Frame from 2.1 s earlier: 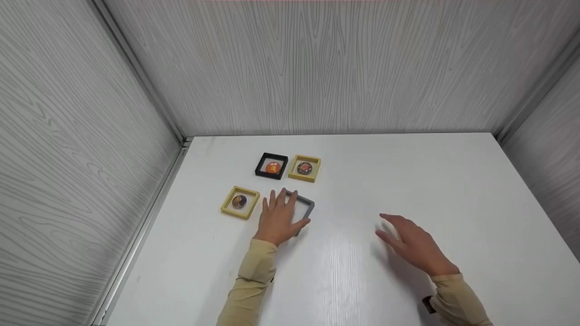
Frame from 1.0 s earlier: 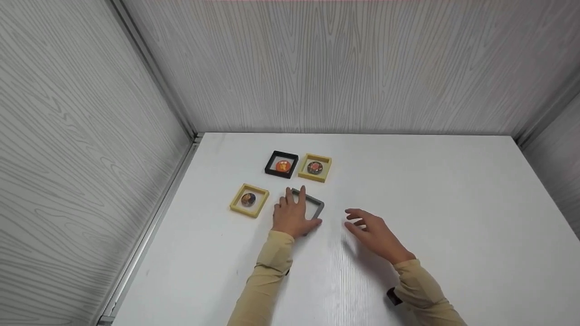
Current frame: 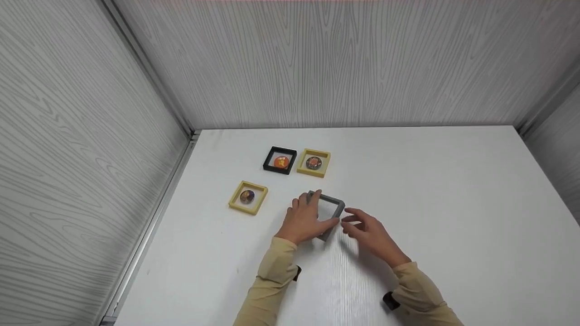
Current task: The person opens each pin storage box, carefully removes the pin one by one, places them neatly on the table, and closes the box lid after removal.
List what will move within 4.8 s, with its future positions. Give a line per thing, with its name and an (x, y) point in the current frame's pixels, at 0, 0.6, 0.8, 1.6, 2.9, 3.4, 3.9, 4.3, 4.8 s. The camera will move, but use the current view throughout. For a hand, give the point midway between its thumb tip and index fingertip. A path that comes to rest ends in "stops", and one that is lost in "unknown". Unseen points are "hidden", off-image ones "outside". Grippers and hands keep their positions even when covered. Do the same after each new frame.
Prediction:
gray square display box: (325, 213) (338, 221) (343, 222) (357, 231) (358, 233) stops
round purple pin: hidden (328, 221) (332, 221) (345, 229) (347, 233) (348, 235) (348, 235) hidden hidden
left hand: (324, 199) (341, 204) (346, 205) (361, 213) stops
right hand: (339, 212) (345, 214) (349, 212) (358, 216) stops

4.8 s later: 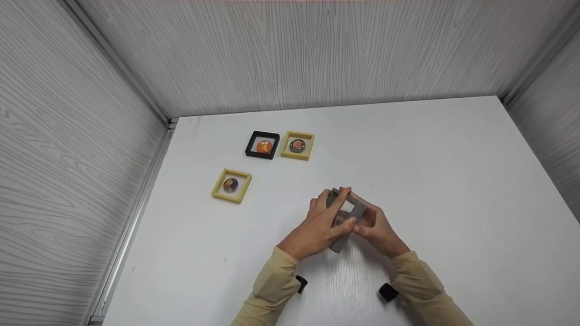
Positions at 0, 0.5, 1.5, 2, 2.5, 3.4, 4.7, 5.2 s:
left hand: (348, 199) (347, 201) (349, 200) (348, 203) (347, 204) (350, 205) (337, 202) (332, 202)

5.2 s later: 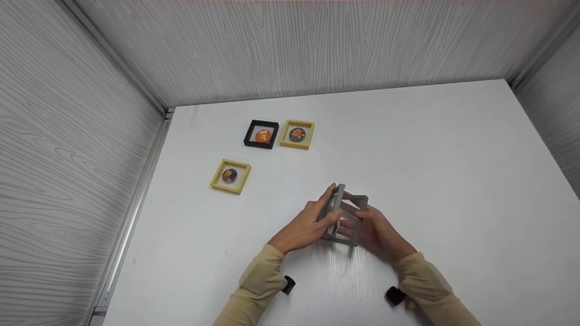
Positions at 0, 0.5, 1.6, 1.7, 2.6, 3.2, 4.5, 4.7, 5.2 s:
gray square display box: (343, 216) (342, 223) (329, 222) (328, 222) (326, 220) (326, 214) (325, 221) (326, 221) (322, 218)
round purple pin: hidden (332, 230) (318, 225) (318, 225) (318, 225) (325, 216) (384, 233) stops
left hand: (333, 192) (332, 198) (322, 198) (323, 198) (323, 198) (324, 197) (333, 204) stops
right hand: (343, 200) (341, 208) (336, 221) (336, 222) (330, 225) (311, 228) (375, 228) stops

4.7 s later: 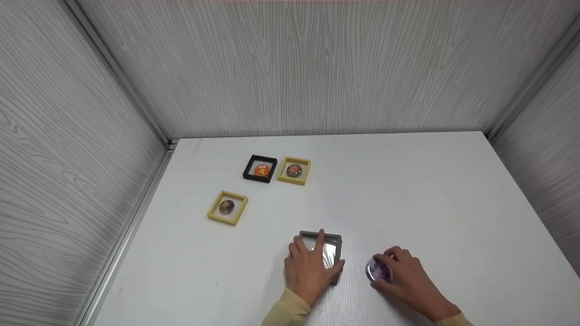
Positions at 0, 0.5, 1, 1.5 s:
left hand: (328, 240) (325, 241) (293, 198) (294, 172)
right hand: (369, 267) (367, 264) (361, 245) (346, 214)

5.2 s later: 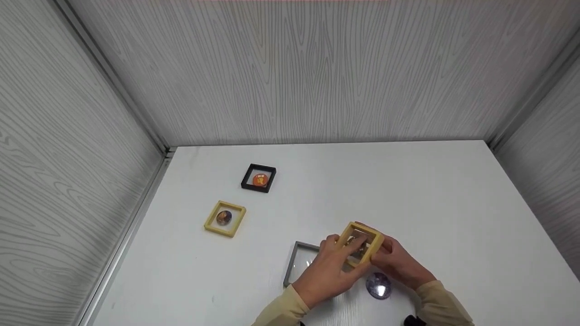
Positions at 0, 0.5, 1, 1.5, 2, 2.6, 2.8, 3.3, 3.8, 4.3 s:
yellow square display box: (360, 244) (360, 248) (360, 251) (360, 237) (351, 215) (341, 214) (340, 214) (339, 213) stops
round dark pin with red flower: (356, 246) (356, 249) (352, 251) (351, 240) (344, 218) (335, 216) stops
left hand: (363, 242) (359, 236) (361, 238) (355, 222) (347, 202) (333, 201) stops
right hand: (360, 239) (359, 243) (361, 247) (367, 233) (359, 215) (349, 212) (349, 211) (343, 212) (334, 214) (332, 218)

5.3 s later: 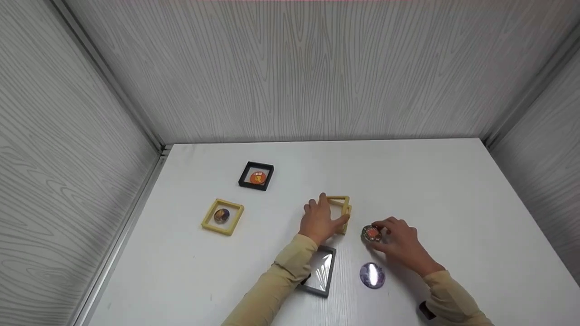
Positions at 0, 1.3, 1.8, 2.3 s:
round dark pin with red flower: (372, 235) (386, 248) stops
left hand: (332, 201) (334, 205) (334, 206) (303, 191)
right hand: (366, 231) (380, 244) (380, 243) (382, 238)

